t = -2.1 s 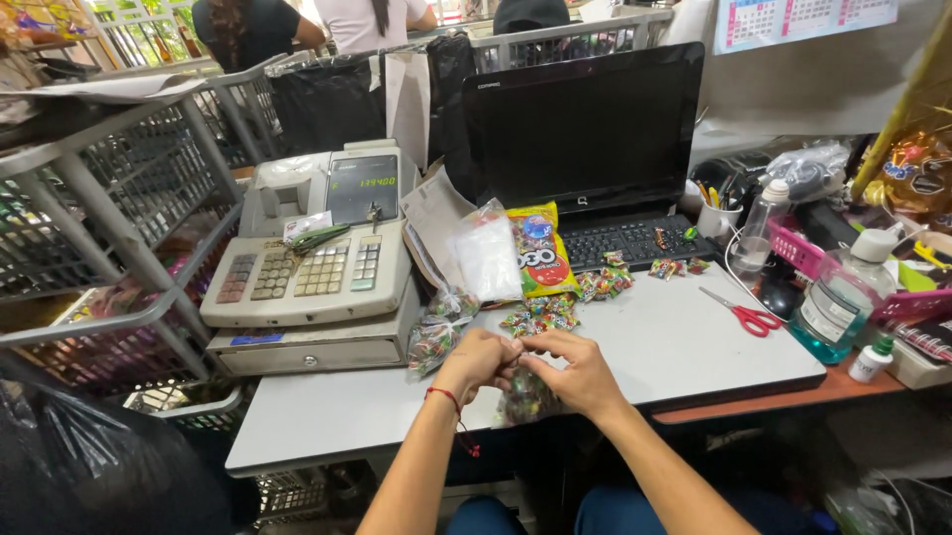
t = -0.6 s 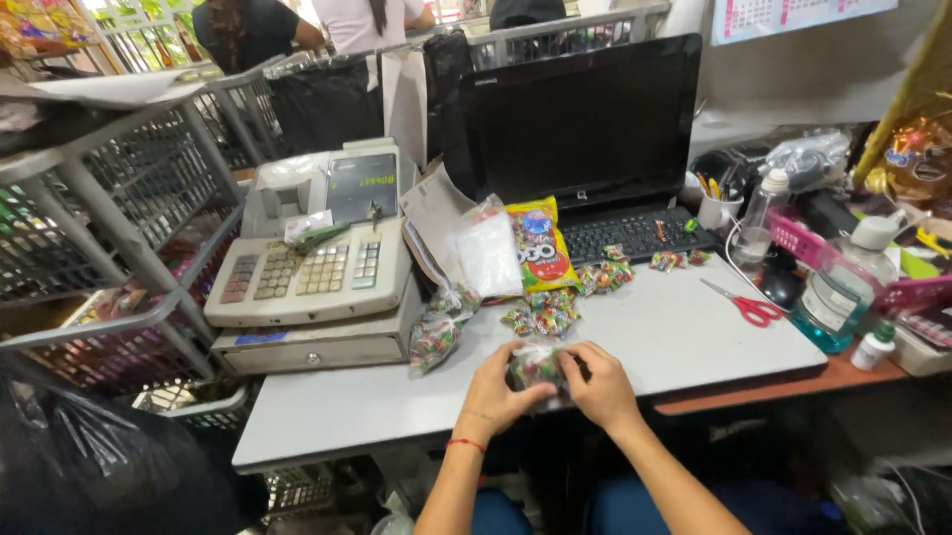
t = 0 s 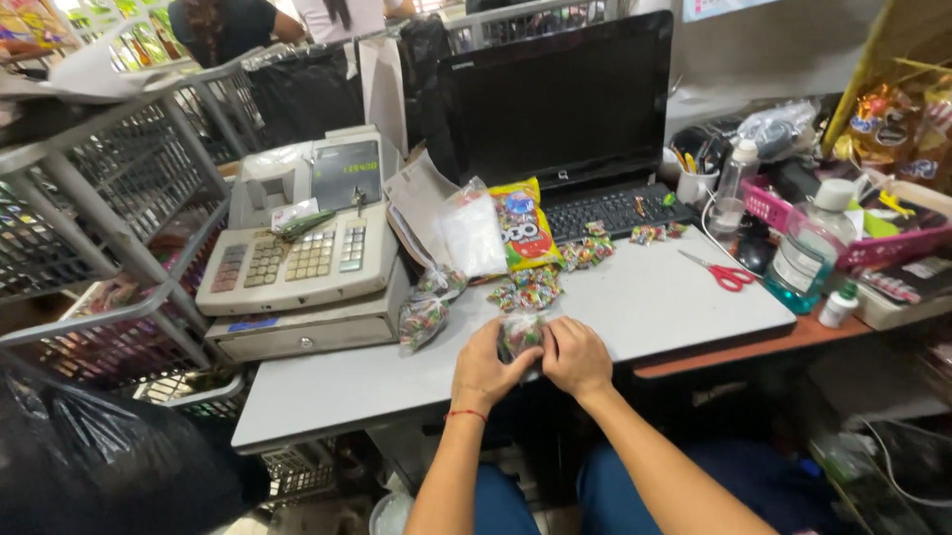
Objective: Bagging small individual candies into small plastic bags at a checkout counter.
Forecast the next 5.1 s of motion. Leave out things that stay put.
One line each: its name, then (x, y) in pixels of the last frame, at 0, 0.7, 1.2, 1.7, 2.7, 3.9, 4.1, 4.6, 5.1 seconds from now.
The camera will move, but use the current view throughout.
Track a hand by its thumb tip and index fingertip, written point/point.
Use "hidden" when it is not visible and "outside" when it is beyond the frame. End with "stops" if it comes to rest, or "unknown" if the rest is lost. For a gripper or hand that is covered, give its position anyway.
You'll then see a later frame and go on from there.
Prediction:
knotted clear bag of candies: (522, 336) (524, 333) (522, 331) (518, 331) (455, 271) (416, 275) stops
clear zip plastic bag: hidden hidden hidden hidden hidden (477, 226) (483, 231) (501, 284) (530, 326)
left hand: (541, 352)/(507, 320) (542, 353)/(508, 327) (538, 347)/(506, 324) (529, 345)/(498, 321) (469, 284)/(442, 255) (500, 252)/(491, 255) (471, 238)/(475, 231) (486, 281)/(481, 272) (502, 317)/(508, 317)
right hand: (544, 330)/(549, 339) (544, 330)/(551, 338) (543, 329)/(545, 327) (540, 333)/(539, 321) (540, 331)/(542, 331) (542, 334)/(542, 335) (542, 336)/(540, 334) (533, 330)/(548, 299) (540, 321)/(540, 313)

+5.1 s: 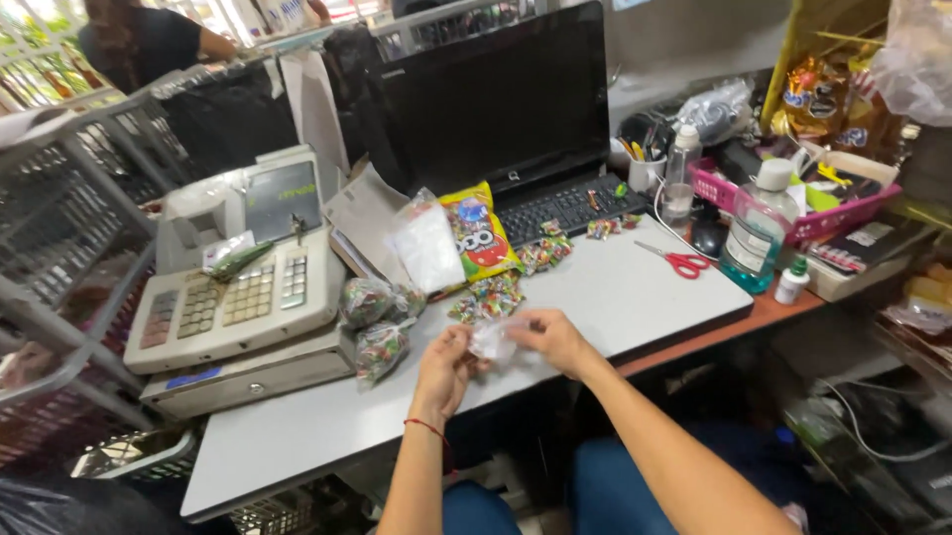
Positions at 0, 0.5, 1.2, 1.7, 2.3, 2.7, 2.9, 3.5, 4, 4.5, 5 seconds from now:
clear zip plastic bag: (494, 340) (524, 370) (524, 352) (531, 344) (500, 353) (502, 355) (507, 349) (461, 323) (465, 333) (468, 309) (481, 307)
handful of wrapped candies: hidden hidden hidden hidden hidden hidden hidden hidden (510, 310) (548, 288) (560, 293)
left hand: (464, 335)/(470, 333) (504, 360)/(501, 340) (477, 337)/(484, 332) (476, 346)/(474, 338) (492, 339)/(479, 360) (483, 345)/(471, 358) (474, 339)/(457, 351) (430, 338)/(418, 352) (452, 343)/(426, 345) (473, 318)/(426, 304) (477, 312)/(437, 292)
right hand: (503, 335)/(503, 325) (514, 357)/(513, 346) (555, 324)/(551, 324) (579, 304)/(583, 289) (503, 345)/(508, 341) (528, 346)/(518, 314) (543, 340)/(542, 306) (517, 309)/(511, 288) (509, 323)/(506, 317) (539, 272)/(546, 278) (552, 293)/(547, 275)

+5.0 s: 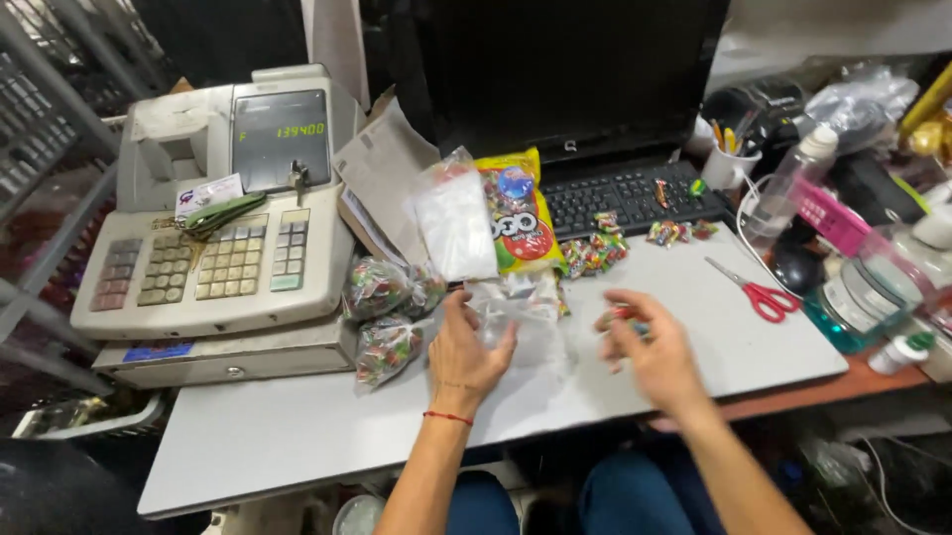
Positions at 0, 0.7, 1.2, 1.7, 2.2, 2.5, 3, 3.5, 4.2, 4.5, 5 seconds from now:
clear zip plastic bag: (521, 324) (543, 333) (573, 361) (546, 378) (536, 360) (514, 361) (489, 368) (487, 366) (477, 377) (475, 373) (482, 367)
handful of wrapped candies: (622, 324) (561, 309) (578, 293) hidden hidden hidden hidden hidden hidden hidden hidden
left hand: (515, 329)/(468, 296) (507, 324)/(529, 329) (533, 340)/(549, 307) (524, 337)/(541, 306) (491, 331)/(497, 354) (479, 344)/(487, 345) (460, 345)/(471, 330) (453, 344)/(464, 327) (439, 338)/(457, 326) (434, 336)/(451, 320) (447, 331)/(458, 318)
right hand: (612, 324)/(608, 297) (566, 334)/(549, 288) (570, 309)/(537, 279) (549, 353)/(528, 294) (554, 284)/(549, 276) (576, 330)/(576, 317) (506, 313)/(490, 292) (518, 326)/(517, 315) (481, 315)/(466, 263) (538, 275)/(538, 271) (557, 320)/(557, 310)

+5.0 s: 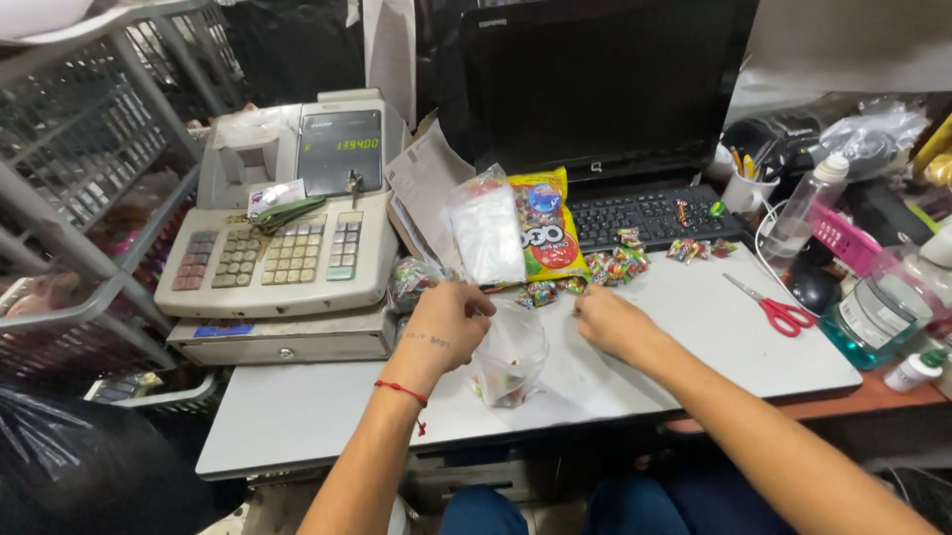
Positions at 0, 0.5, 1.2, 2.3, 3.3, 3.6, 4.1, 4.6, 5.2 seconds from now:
clear zip plastic bag: (509, 355) (509, 359) (577, 344) (690, 327) (680, 313) (660, 318) (669, 320) (674, 318) (680, 300)
handful of wrapped candies: (582, 303) (522, 291) hidden hidden hidden hidden hidden hidden hidden
small wrapped candy: hidden hidden hidden hidden hidden (700, 237) (681, 247) (689, 268) hidden
left hand: (479, 321)/(489, 312) (478, 316)/(487, 307) (529, 320)/(542, 313) (657, 299)/(659, 293) (648, 283)/(640, 251) (618, 343)/(602, 311) (633, 295)/(628, 307) (644, 284)/(643, 298) (637, 273)/(634, 286)
right hand: (577, 327)/(577, 318) (531, 285)/(522, 282) (627, 284)/(610, 293) (702, 254)/(687, 257) (715, 248)/(700, 235) (707, 213)/(705, 212) (677, 253)/(676, 259) (699, 267)/(691, 268) (725, 257)/(706, 244)

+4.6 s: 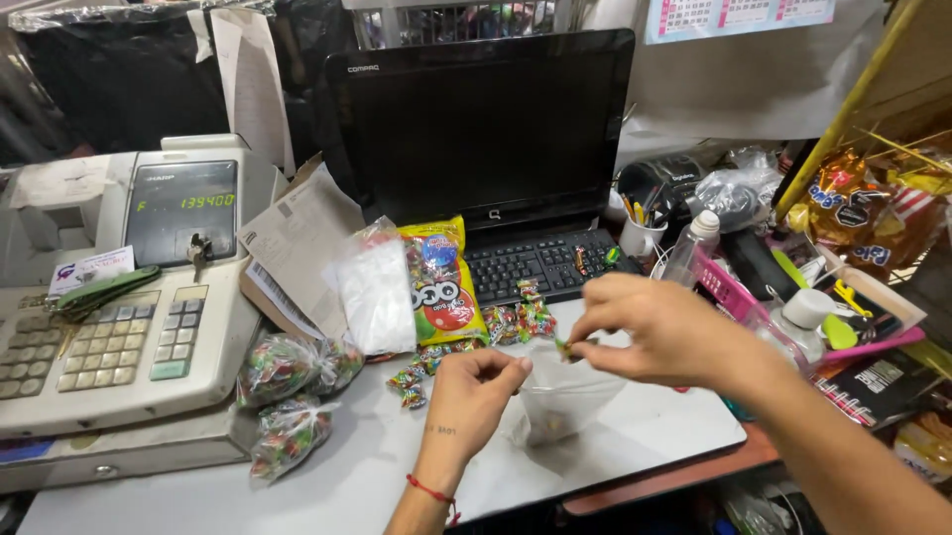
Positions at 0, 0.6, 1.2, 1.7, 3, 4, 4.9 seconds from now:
clear zip plastic bag: (562, 398) (566, 379) (538, 391) (532, 392) (532, 377) (514, 374) (513, 408)
small wrapped candy: hidden hidden (617, 300) (573, 300) hidden hidden hidden
left hand: (528, 363)/(529, 377) (518, 353)/(518, 366) (502, 352)/(503, 368) (505, 351)/(500, 369) (490, 349)/(493, 354) (494, 350)/(499, 344) (467, 361)/(473, 361)
right hand: (577, 351)/(570, 351) (606, 334)/(589, 316) (615, 304)/(620, 300) (583, 294)/(574, 297) (606, 319)/(588, 315) (545, 340)/(539, 298) (525, 336)/(532, 326)

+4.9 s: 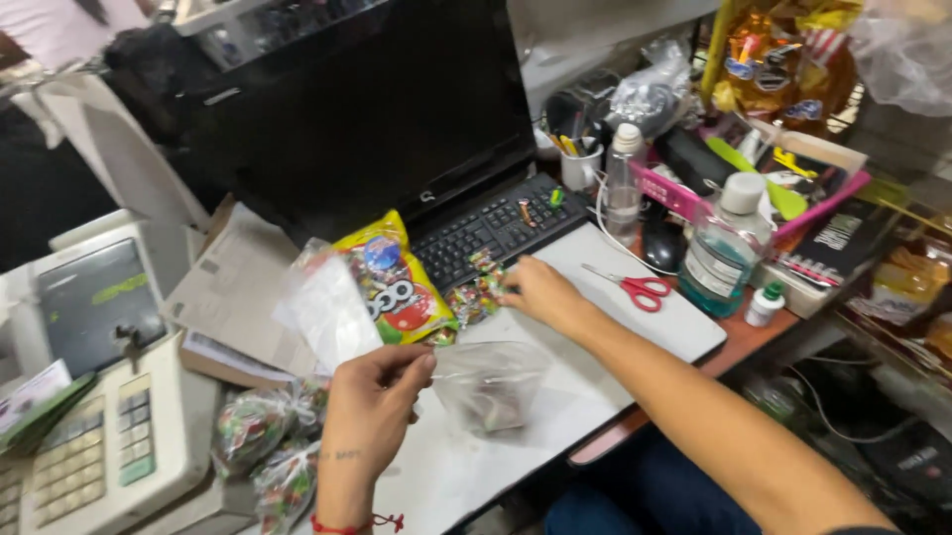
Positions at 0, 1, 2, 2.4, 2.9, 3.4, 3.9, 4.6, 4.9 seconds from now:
clear zip plastic bag: (488, 388) (459, 428) (479, 398) (480, 407) (479, 382) (480, 380) (489, 376) (484, 387) (478, 378)
small wrapped candy: hidden hidden hidden (513, 315) (533, 301) stops
left hand: (427, 359)/(435, 356) (418, 377)/(435, 375) (428, 379)/(432, 368) (412, 364)/(424, 363) (487, 405)/(479, 401) (448, 386)/(468, 399) (500, 450)/(472, 383) (464, 397)/(462, 384) (444, 390)/(447, 384)
right hand: (497, 304)/(502, 292) (488, 373)/(425, 305) (492, 306)/(470, 297) (521, 317)/(509, 299) (505, 422)/(510, 393) (492, 444)/(481, 391) (505, 407)/(501, 397) (520, 388)/(507, 380) (516, 377)/(511, 336)

